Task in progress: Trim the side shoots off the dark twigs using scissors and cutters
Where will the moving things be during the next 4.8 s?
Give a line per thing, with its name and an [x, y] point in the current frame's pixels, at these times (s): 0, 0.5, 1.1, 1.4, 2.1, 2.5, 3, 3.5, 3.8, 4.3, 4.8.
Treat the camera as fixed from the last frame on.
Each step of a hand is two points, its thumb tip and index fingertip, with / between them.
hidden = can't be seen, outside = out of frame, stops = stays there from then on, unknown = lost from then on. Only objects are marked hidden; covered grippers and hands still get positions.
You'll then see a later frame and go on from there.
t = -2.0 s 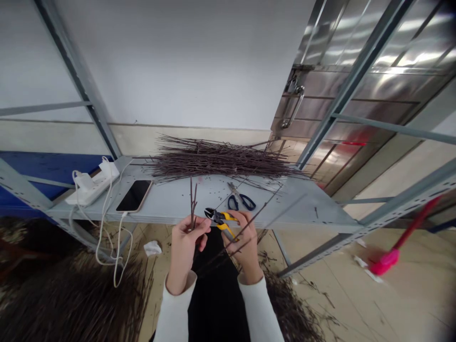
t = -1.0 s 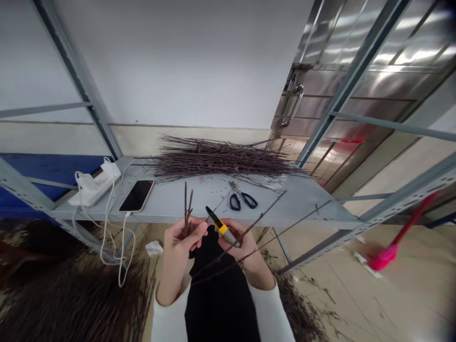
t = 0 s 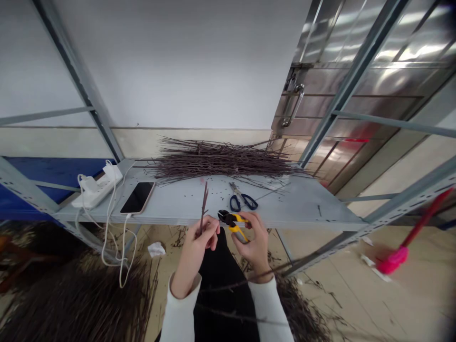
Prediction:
small bunch of dark twigs: [200, 231] [200, 232] [196, 229] [197, 236] [212, 228] [215, 230] [205, 228] [196, 228] [202, 231] [206, 236] [202, 232]
yellow-handled cutters: [233, 221] [229, 217] [224, 224] [227, 230] [234, 220] [236, 223] [228, 216] [226, 220] [236, 227] [244, 238] [236, 226]
left hand: [221, 220]/[218, 234] [217, 218]/[219, 224] [206, 221]/[209, 225] [208, 228]/[211, 229] [219, 220]/[220, 228] [223, 220]/[225, 230] [217, 220]/[212, 206] [208, 219]/[210, 213] [214, 225]/[220, 221] [221, 231]/[228, 231] [216, 224]/[220, 226]
right hand: [236, 231]/[236, 216] [228, 229]/[231, 212] [227, 238]/[221, 222] [226, 247]/[221, 239] [237, 227]/[240, 214] [235, 227]/[240, 217] [224, 229]/[226, 218] [225, 238]/[222, 229] [239, 248]/[233, 236] [246, 259]/[238, 249] [236, 237]/[230, 223]

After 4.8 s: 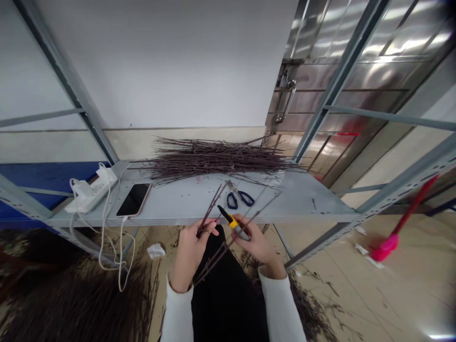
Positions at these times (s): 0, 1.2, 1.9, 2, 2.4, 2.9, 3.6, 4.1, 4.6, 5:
small bunch of dark twigs: [199, 231] [195, 232] [199, 228] [200, 228] [200, 228] [205, 228] [191, 229] [200, 230] [212, 232] [173, 228]
yellow-handled cutters: [233, 223] [225, 224] [226, 223] [227, 221] [224, 215] [224, 218] [220, 226] [226, 217] [235, 216] [320, 244]
left hand: [213, 222]/[217, 224] [201, 224]/[209, 226] [204, 222]/[212, 224] [202, 223]/[211, 223] [203, 220]/[210, 220] [206, 222]/[214, 220] [201, 218]/[205, 227] [206, 217]/[211, 223] [220, 221]/[226, 228] [180, 215]/[185, 221]
right hand: [234, 234]/[228, 221] [229, 241]/[224, 232] [224, 238]/[222, 230] [225, 235]/[222, 225] [224, 227]/[224, 213] [223, 229]/[221, 218] [220, 249]/[215, 238] [226, 225]/[229, 213] [225, 226]/[230, 218] [304, 232]/[307, 239]

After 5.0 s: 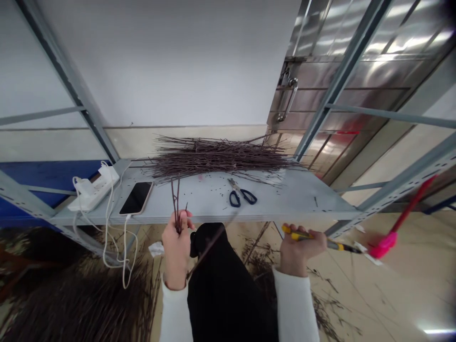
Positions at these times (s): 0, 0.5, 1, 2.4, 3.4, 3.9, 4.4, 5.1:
small bunch of dark twigs: [178, 226] [190, 226] [194, 224] [207, 217] [218, 228] [210, 224] [200, 220] [193, 227]
yellow-handled cutters: [324, 242] [313, 226] [278, 191] [269, 187] stops
left hand: [185, 213]/[190, 219] [195, 213]/[200, 216] [197, 217]/[202, 215] [216, 201]/[214, 196] [232, 246]/[230, 216] [229, 224]/[226, 223] [212, 216]/[212, 217] [204, 223]/[204, 228]
right hand: [308, 230]/[310, 237] [296, 219]/[297, 222] [271, 202]/[280, 197] [239, 213]/[232, 214] [236, 214]/[230, 216] [237, 214]/[232, 205] [293, 216]/[281, 218] [234, 197]/[241, 196]

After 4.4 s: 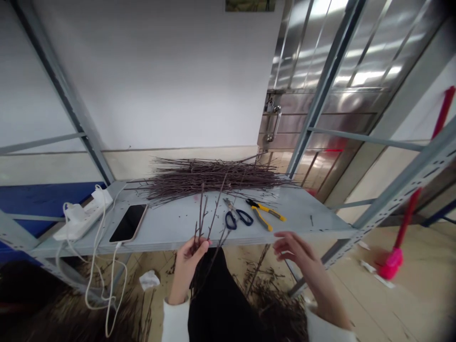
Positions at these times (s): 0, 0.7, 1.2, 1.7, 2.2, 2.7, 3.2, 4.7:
small bunch of dark twigs: [195, 247] [187, 255] [186, 257] [191, 260] [192, 260] [193, 262] [209, 260] [214, 255]
dark blue-handled scissors: [235, 214] [232, 213] [250, 211] [264, 245] [257, 247] [257, 246] [269, 246] hidden
left hand: [207, 242]/[207, 243] [199, 250]/[199, 255] [198, 256]/[197, 260] [205, 257]/[203, 262] [209, 260]/[204, 266] [207, 261]/[206, 265] [217, 262]/[223, 264] [228, 244]/[229, 247]
right hand: [289, 239]/[278, 241] [230, 218]/[237, 217] [249, 217]/[254, 212] [250, 240]/[258, 235] [245, 249]/[249, 241] [241, 243]/[258, 248] [253, 249]/[273, 250] unknown

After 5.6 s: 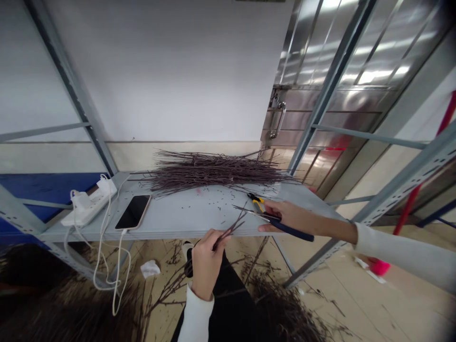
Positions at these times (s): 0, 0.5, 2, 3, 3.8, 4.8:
small bunch of dark twigs: [216, 245] [221, 247] [200, 246] [201, 245] [205, 247] [215, 248]
yellow-handled cutters: [259, 202] [259, 202] [262, 204] [259, 221] [259, 220] [249, 210]
dark blue-handled scissors: [274, 222] [274, 225] [234, 208] stops
left hand: [226, 236]/[230, 237] [227, 238]/[233, 240] [213, 234]/[214, 233] [214, 234]/[215, 232] [218, 235]/[221, 234] [226, 235]/[226, 241]
right hand: [257, 228]/[273, 217] [256, 227]/[269, 220] [262, 213]/[267, 204] [262, 237]/[251, 222] [261, 234]/[251, 220] [250, 219]/[252, 205]

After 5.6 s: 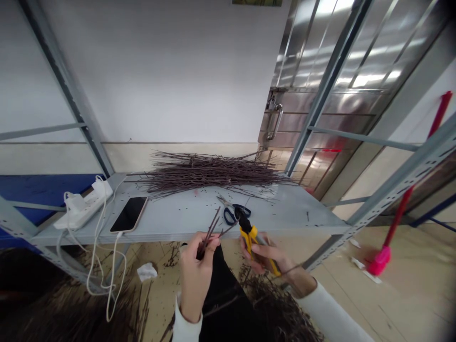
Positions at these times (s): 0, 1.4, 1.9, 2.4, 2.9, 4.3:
small bunch of dark twigs: [202, 250] [208, 250] [203, 248] [205, 253] [219, 254] [204, 254]
yellow-handled cutters: [252, 238] [243, 221] [244, 234] [240, 219] [241, 219] [247, 225]
left hand: [215, 238]/[219, 240] [218, 239]/[218, 237] [217, 238]/[219, 241] [217, 237]/[225, 245] [226, 239]/[232, 245] [215, 239]/[218, 252]
right hand: [251, 248]/[244, 251] [239, 233]/[240, 226] [241, 250]/[237, 245] [240, 233]/[238, 224] [239, 230]/[239, 220] [248, 239]/[242, 223]

